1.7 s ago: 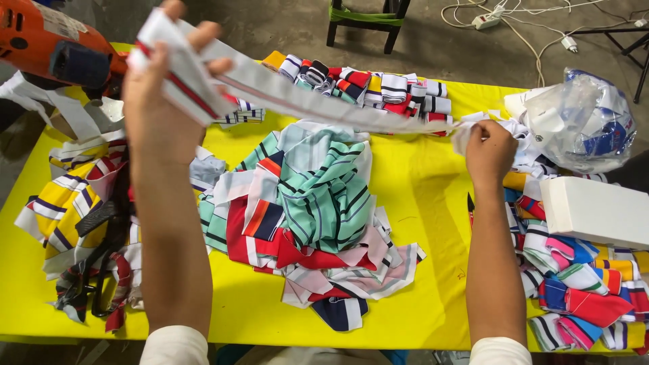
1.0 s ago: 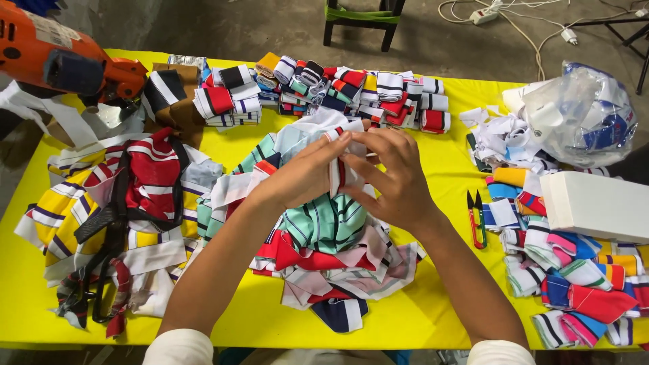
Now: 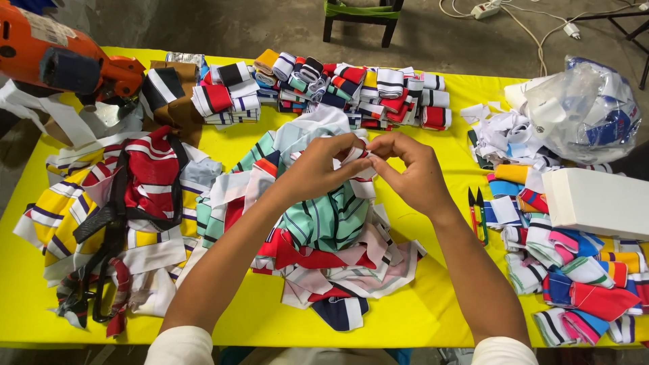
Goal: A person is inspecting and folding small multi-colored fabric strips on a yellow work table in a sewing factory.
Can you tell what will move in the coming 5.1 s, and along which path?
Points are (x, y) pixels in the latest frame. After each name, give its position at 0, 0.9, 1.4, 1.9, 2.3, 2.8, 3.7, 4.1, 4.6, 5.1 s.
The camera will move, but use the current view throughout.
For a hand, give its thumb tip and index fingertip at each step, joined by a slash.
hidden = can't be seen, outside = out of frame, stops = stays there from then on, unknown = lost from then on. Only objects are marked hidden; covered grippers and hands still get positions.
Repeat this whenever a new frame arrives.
white fabric strip with red stripe: (357, 164) (348, 161) (349, 161) (348, 162) (350, 161) (348, 162) (349, 160) (350, 162) (348, 163) (335, 155)
left hand: (371, 163)/(369, 156) (351, 152)/(351, 148) (348, 146)/(350, 152) (351, 146)/(353, 151) (354, 151)/(353, 148) (350, 149)/(352, 146) (348, 153)/(353, 146) (338, 150)/(349, 147) (350, 156)/(356, 144) (498, 200)/(519, 164)
right hand: (374, 161)/(367, 147) (363, 152)/(357, 152) (357, 154)/(352, 155) (362, 151)/(357, 156) (358, 151)/(354, 152) (359, 154)/(352, 150) (359, 155)/(356, 151) (364, 159)/(358, 154) (354, 158)/(354, 150) (355, 155)/(357, 152)

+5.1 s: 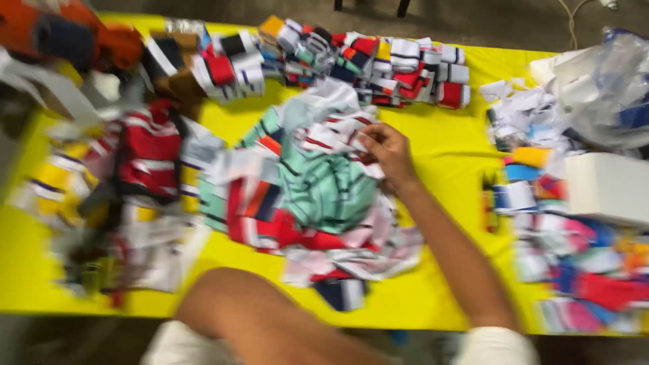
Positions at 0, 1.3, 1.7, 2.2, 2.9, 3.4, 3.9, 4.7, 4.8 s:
white fabric strip with red stripe: (340, 137) (339, 139) (355, 141) (347, 138) (355, 137) (337, 142) (349, 203) (344, 199) (344, 199)
left hand: (523, 196)/(554, 155) (382, 336)/(401, 253) (371, 145)/(371, 106) (348, 140)/(349, 138) (362, 148)/(361, 125) (295, 166)/(311, 121) (331, 197)/(339, 148) (362, 134)/(364, 135) (361, 133)/(363, 135)
right hand: (362, 137)/(363, 133) (360, 136)/(362, 133) (358, 143)/(359, 140) (353, 143)/(353, 139) (367, 131)/(365, 129) (452, 88)/(454, 85) (415, 105)/(416, 102) (372, 133)/(367, 128) (370, 134)/(366, 127)

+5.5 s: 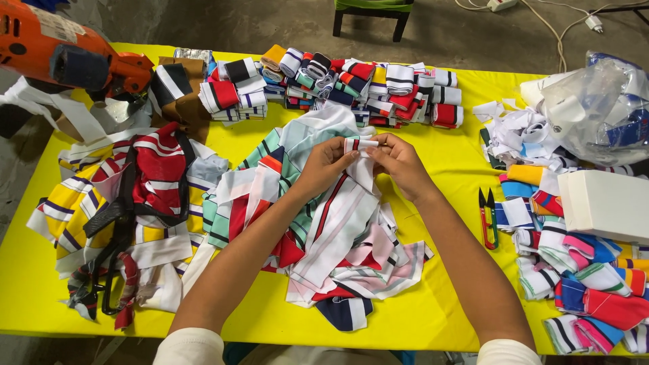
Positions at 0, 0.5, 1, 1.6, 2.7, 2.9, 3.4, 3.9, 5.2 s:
white fabric strip with red stripe: (345, 213) (346, 212) (343, 217) (345, 214) (342, 213) (345, 213) (351, 203) (368, 195) (404, 195)
left hand: (361, 149)/(363, 150) (359, 151)/(361, 147) (351, 153)/(357, 146) (360, 155)/(364, 152) (362, 159)/(367, 151) (365, 159)/(370, 153) (367, 169)/(371, 165) (377, 191)/(378, 131) (317, 157)/(322, 125)
right hand: (368, 150)/(367, 144) (365, 153)/(362, 147) (369, 154)/(366, 148) (366, 152)/(366, 146) (364, 147)/(363, 144) (367, 146)/(366, 142) (403, 125)/(404, 121) (415, 121)/(417, 112) (437, 94)/(442, 91)

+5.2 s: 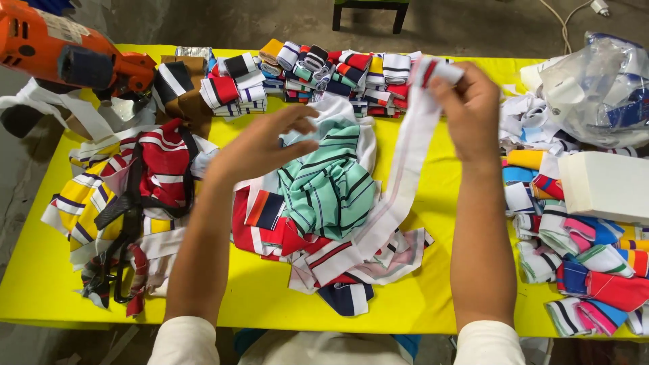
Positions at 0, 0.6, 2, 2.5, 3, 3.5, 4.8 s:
white fabric strip with red stripe: (403, 182) (366, 183) (362, 179) (377, 171) (382, 167) stops
large black scissors with cloth-wrapped handles: (124, 241) (124, 241) (124, 241) (124, 241) (124, 241) (99, 206) hidden
left hand: (314, 147)/(319, 116) (355, 131)/(355, 119) (353, 83)/(360, 79) (200, 170)/(168, 131) (129, 189)/(113, 182) (109, 188)/(90, 191) unknown
right hand: (432, 81)/(436, 78) (363, 129)/(359, 116) (383, 88)/(377, 76) (405, 70)/(404, 58) (414, 69)/(415, 56) (417, 69)/(417, 55) (422, 68)/(424, 54)

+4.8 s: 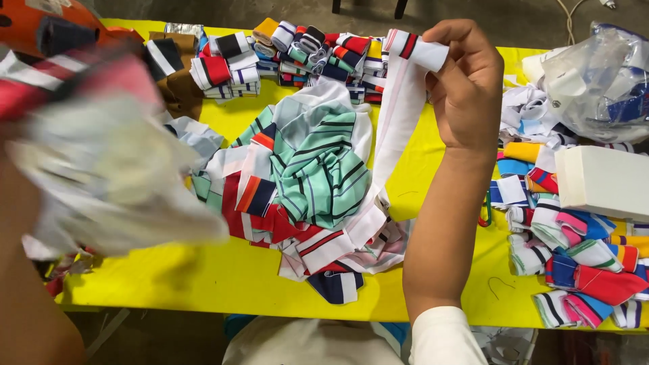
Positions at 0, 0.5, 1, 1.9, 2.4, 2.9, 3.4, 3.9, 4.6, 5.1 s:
white fabric strip with red stripe: (385, 157) (386, 159) (380, 171) (363, 179) (354, 176) (361, 177) (356, 177) stops
bunch of red, yellow and white striped fabric: hidden (200, 236) (169, 231) stops
right hand: (426, 52)/(429, 37) (423, 60)/(423, 42) (422, 75)/(416, 62) (384, 84)/(377, 75) (381, 68)/(372, 60) (365, 70)/(363, 68) (363, 69)/(360, 63) (358, 69)/(351, 66) (356, 71)/(350, 69) (360, 67)/(358, 67)

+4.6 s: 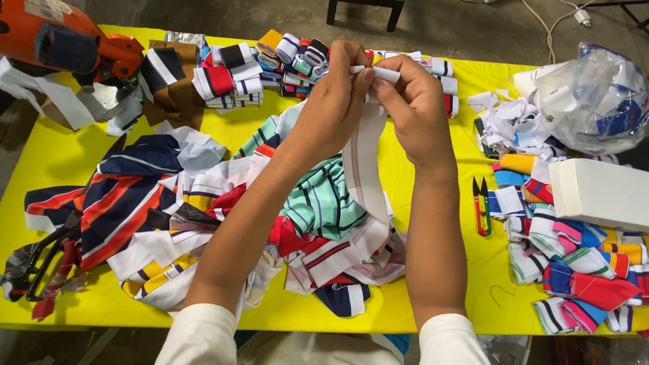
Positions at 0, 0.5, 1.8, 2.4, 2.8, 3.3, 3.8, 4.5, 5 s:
white fabric strip with red stripe: (365, 182) (367, 180) (372, 177) (377, 181) (380, 182) (371, 179) (363, 179) (359, 180) (366, 180)
left hand: (369, 71)/(364, 70) (381, 78)/(380, 71) (369, 80)/(372, 59) (356, 81)/(377, 79) (371, 71)/(379, 60) (360, 59)/(358, 67) (359, 58)/(358, 62) (365, 58)/(364, 66) (372, 66)/(372, 67)
right hand: (372, 78)/(366, 76) (377, 74)/(374, 74) (383, 74)/(386, 56) (407, 69)/(395, 70) (390, 77)/(393, 67) (376, 59)/(371, 74) (368, 63)/(363, 73) (375, 62)/(370, 75) (381, 64)/(375, 67)

